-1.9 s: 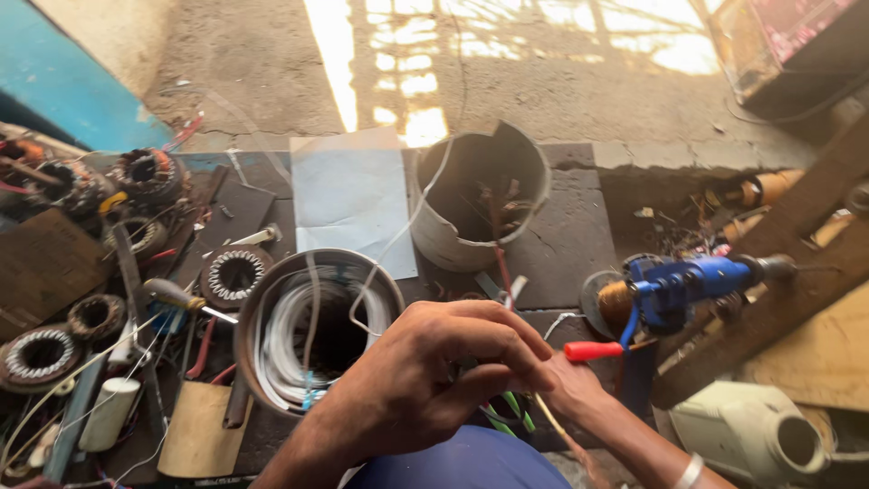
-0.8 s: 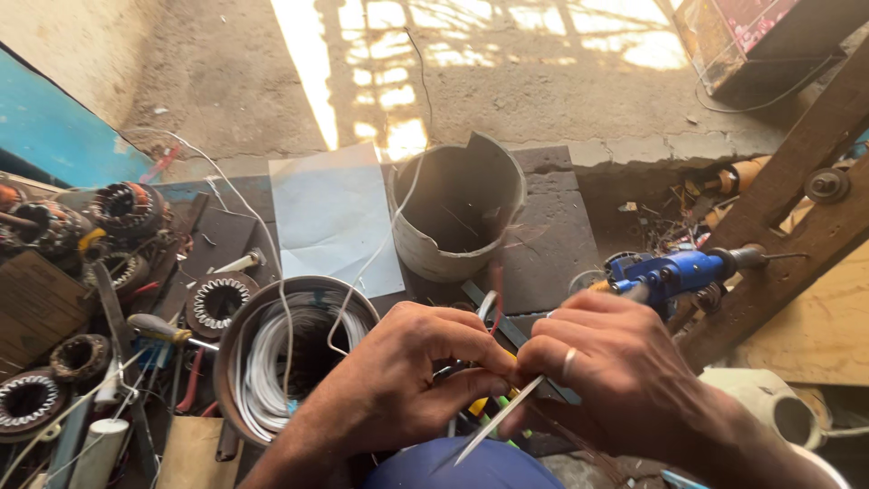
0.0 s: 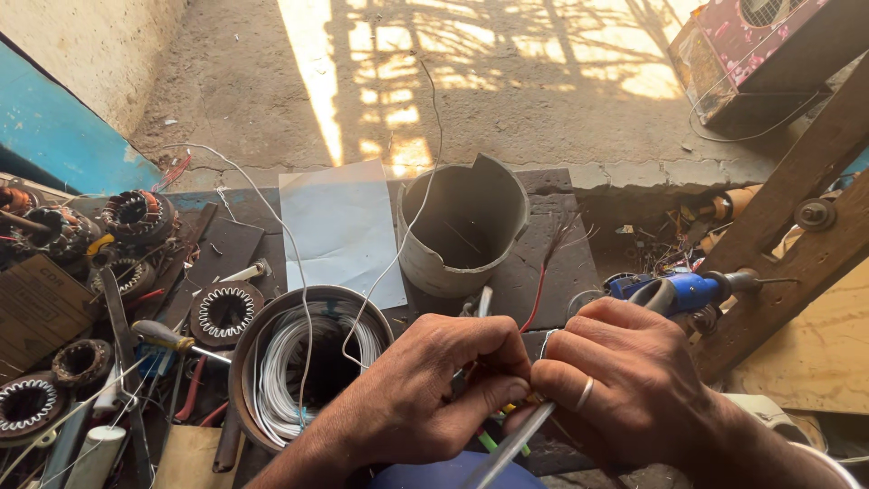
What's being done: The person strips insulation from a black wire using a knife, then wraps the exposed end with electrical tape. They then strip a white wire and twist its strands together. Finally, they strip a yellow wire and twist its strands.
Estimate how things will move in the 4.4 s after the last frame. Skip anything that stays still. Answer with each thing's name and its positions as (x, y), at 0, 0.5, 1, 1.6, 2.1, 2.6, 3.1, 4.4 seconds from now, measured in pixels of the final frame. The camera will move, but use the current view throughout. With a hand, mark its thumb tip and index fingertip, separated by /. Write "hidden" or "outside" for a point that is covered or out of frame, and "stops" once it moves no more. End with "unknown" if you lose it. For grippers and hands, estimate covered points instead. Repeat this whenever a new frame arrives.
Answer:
large metal scissors: (542, 414) (591, 455) (560, 400) (576, 439) (698, 328) (540, 397) (666, 324) (820, 299)
grey cable with yellow, red and blue wires: (530, 394) (546, 424) (527, 394) (552, 422) (475, 351) (520, 382) (553, 415) (509, 334)
left hand: (520, 391)/(511, 389) (529, 392)/(519, 388) (497, 386)/(484, 386) (515, 413)/(506, 407) (492, 326)/(483, 330) (509, 375)/(494, 378) (530, 416)/(517, 411) (506, 336)/(488, 341)
right hand: (521, 402)/(547, 380) (550, 453)/(592, 423) (550, 421)/(557, 366) (528, 452)/(558, 401) (639, 439)/(671, 411) (514, 400)/(539, 363) (619, 460)/(652, 431) (806, 295)/(770, 346)

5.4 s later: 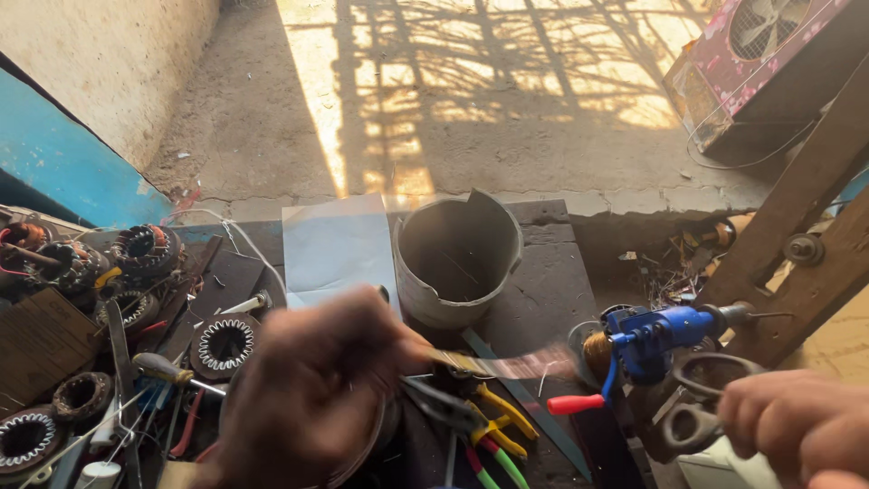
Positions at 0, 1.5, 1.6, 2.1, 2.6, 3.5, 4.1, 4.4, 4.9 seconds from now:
large metal scissors: (709, 401) (510, 419) (522, 430) (703, 382) (646, 286) (644, 299) (556, 333) (518, 348) (596, 362)
grey cable with yellow, red and blue wires: (455, 361) (493, 385) (504, 399) (544, 419) (541, 429) (540, 437) (530, 391) (517, 385) (559, 410)
left hand: (452, 355)/(443, 360) (471, 401)/(453, 398) (477, 407)/(458, 408) (502, 399)/(475, 405) (507, 428)/(490, 428) (501, 437)/(491, 439) (488, 404)/(466, 403) (501, 377)/(480, 391) (535, 402)/(510, 409)
right hand: (749, 462)/(760, 453) (499, 410)/(537, 385) (503, 418)/(548, 395) (617, 407)/(666, 353) (565, 435)/(570, 396) (552, 436)/(573, 418) (587, 419)/(596, 393) (546, 373)/(520, 407) (616, 393)/(590, 426)

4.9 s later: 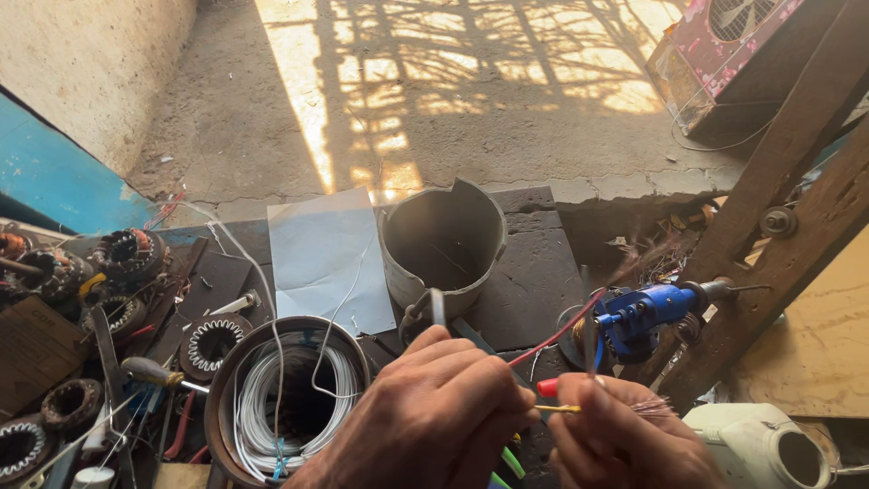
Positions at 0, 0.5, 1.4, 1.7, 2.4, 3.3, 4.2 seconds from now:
large metal scissors: (591, 360) (647, 363) (602, 317) (687, 385) (609, 418) (612, 389) (616, 421)
grey cable with yellow, red and blue wires: (551, 409) (500, 395) (535, 447) (488, 410) (505, 409) (482, 386) (487, 386)
left hand: (528, 402)/(503, 410) (466, 392)/(447, 390) (491, 424)/(474, 417) (454, 403)/(429, 400) (487, 419)/(486, 396) (499, 438)/(505, 438) (489, 430)/(500, 427)
right hand: (611, 389)/(587, 424) (714, 362)/(620, 364) (557, 460)/(590, 419) (786, 457)/(735, 388) (563, 470)/(565, 456) (548, 469)/(564, 477) (540, 471)/(542, 460)

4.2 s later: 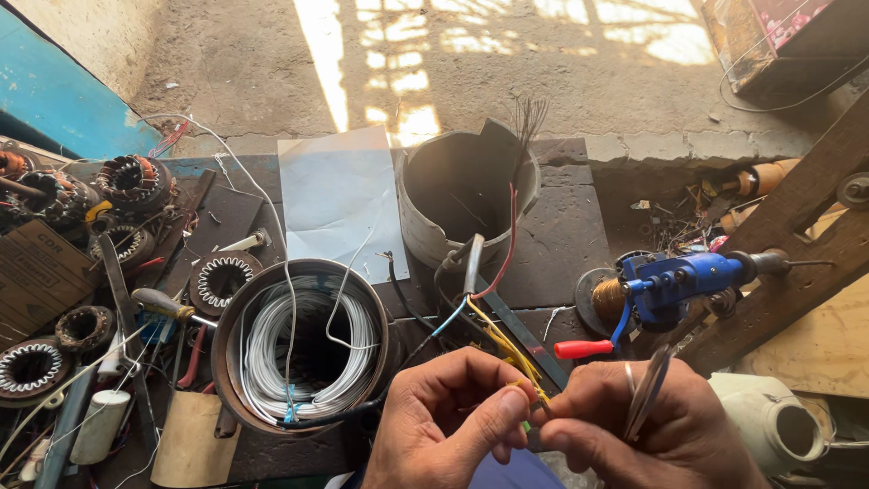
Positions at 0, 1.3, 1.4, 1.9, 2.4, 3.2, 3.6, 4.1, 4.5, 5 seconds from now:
large metal scissors: (646, 397) (646, 364) (645, 362) (698, 370) (650, 391) (666, 372) (660, 372) (652, 383) (656, 379) (640, 381)
grey cable with yellow, red and blue wires: (513, 350) (509, 344) (512, 341) (532, 348) (507, 337) (519, 355) (515, 360) (509, 362) (513, 362) (505, 363)
left hand: (515, 394)/(525, 392) (522, 402)/(516, 399) (524, 394)/(515, 391) (550, 420)/(524, 407) (518, 407)/(547, 392) (527, 409)/(556, 389) (536, 420)/(551, 413) (535, 388)/(534, 383) (534, 428)/(547, 412) (530, 428)/(537, 415)
right hand: (560, 439)/(562, 428) (572, 427)/(568, 432) (573, 424)/(569, 430) (607, 428)/(608, 424) (573, 440)/(569, 438) (591, 446)/(590, 443) (593, 446)/(589, 448) (579, 457)/(575, 462) (581, 458)/(578, 458) (573, 465)/(573, 456)

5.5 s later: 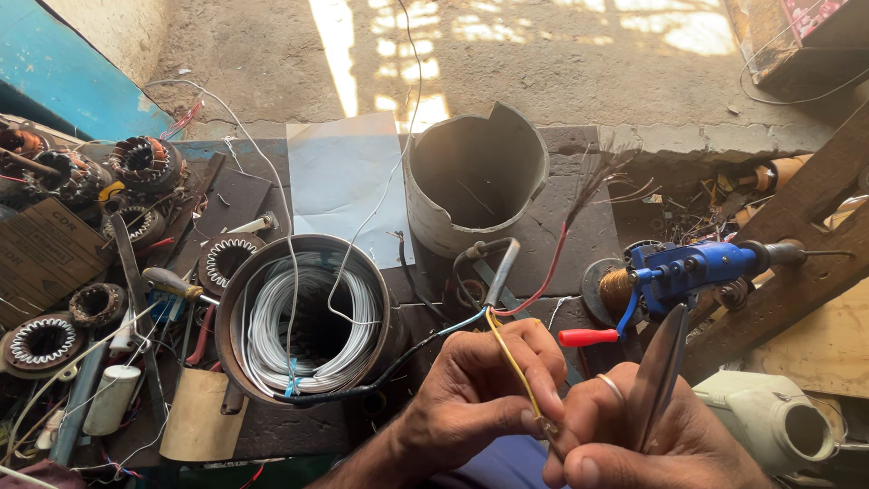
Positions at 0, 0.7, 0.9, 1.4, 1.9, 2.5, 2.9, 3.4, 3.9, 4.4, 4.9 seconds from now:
large metal scissors: (654, 387) (654, 391) (647, 425) (638, 460) (617, 466) (646, 434) (662, 416) (674, 411) (694, 402) (677, 395) (642, 389)
grey cable with yellow, red and blue wires: (515, 364) (515, 366) (510, 379) (508, 347) (507, 295) (501, 359) (517, 346) (513, 323) (520, 344) (524, 332) (513, 341)
left hand: (543, 423)/(548, 411) (541, 423)/(539, 412) (537, 400)/(535, 391) (519, 431)/(521, 393) (531, 413)/(537, 415) (502, 215)/(500, 214) (495, 375)/(515, 337) (513, 379)/(501, 374) (477, 338)/(475, 313) (540, 406)/(531, 394) (535, 413)/(534, 397)
right hand: (581, 459)/(582, 441) (582, 470)/(586, 466) outside/(583, 488) (549, 472)/(561, 454) (544, 462)/(558, 439) (539, 456)/(550, 446) (563, 442)/(562, 430) (564, 443)/(565, 433) (579, 441)/(577, 426) (581, 437)/(576, 389) (561, 465)/(590, 377)

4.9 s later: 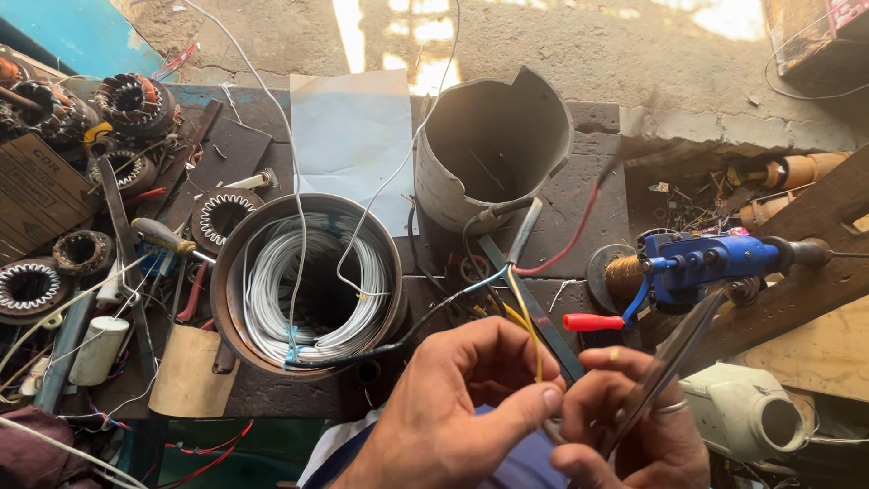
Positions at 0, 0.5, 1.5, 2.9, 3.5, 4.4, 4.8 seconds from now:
large metal scissors: (654, 380) (548, 409) hidden (647, 332) (716, 356) (721, 392) (734, 399)
grey cable with yellow, red and blue wires: (530, 323) (513, 305) (506, 252) (545, 271) (542, 283) (548, 288) (547, 293)
left hand: (549, 399)/(547, 382) (484, 377)/(487, 340) (478, 296)/(494, 274) (530, 318)/(543, 305) (531, 347)/(492, 342) (530, 358)/(475, 366) (535, 372)/(475, 380)
right hand: (563, 450)/(600, 364) (543, 437)/(538, 386) unknown

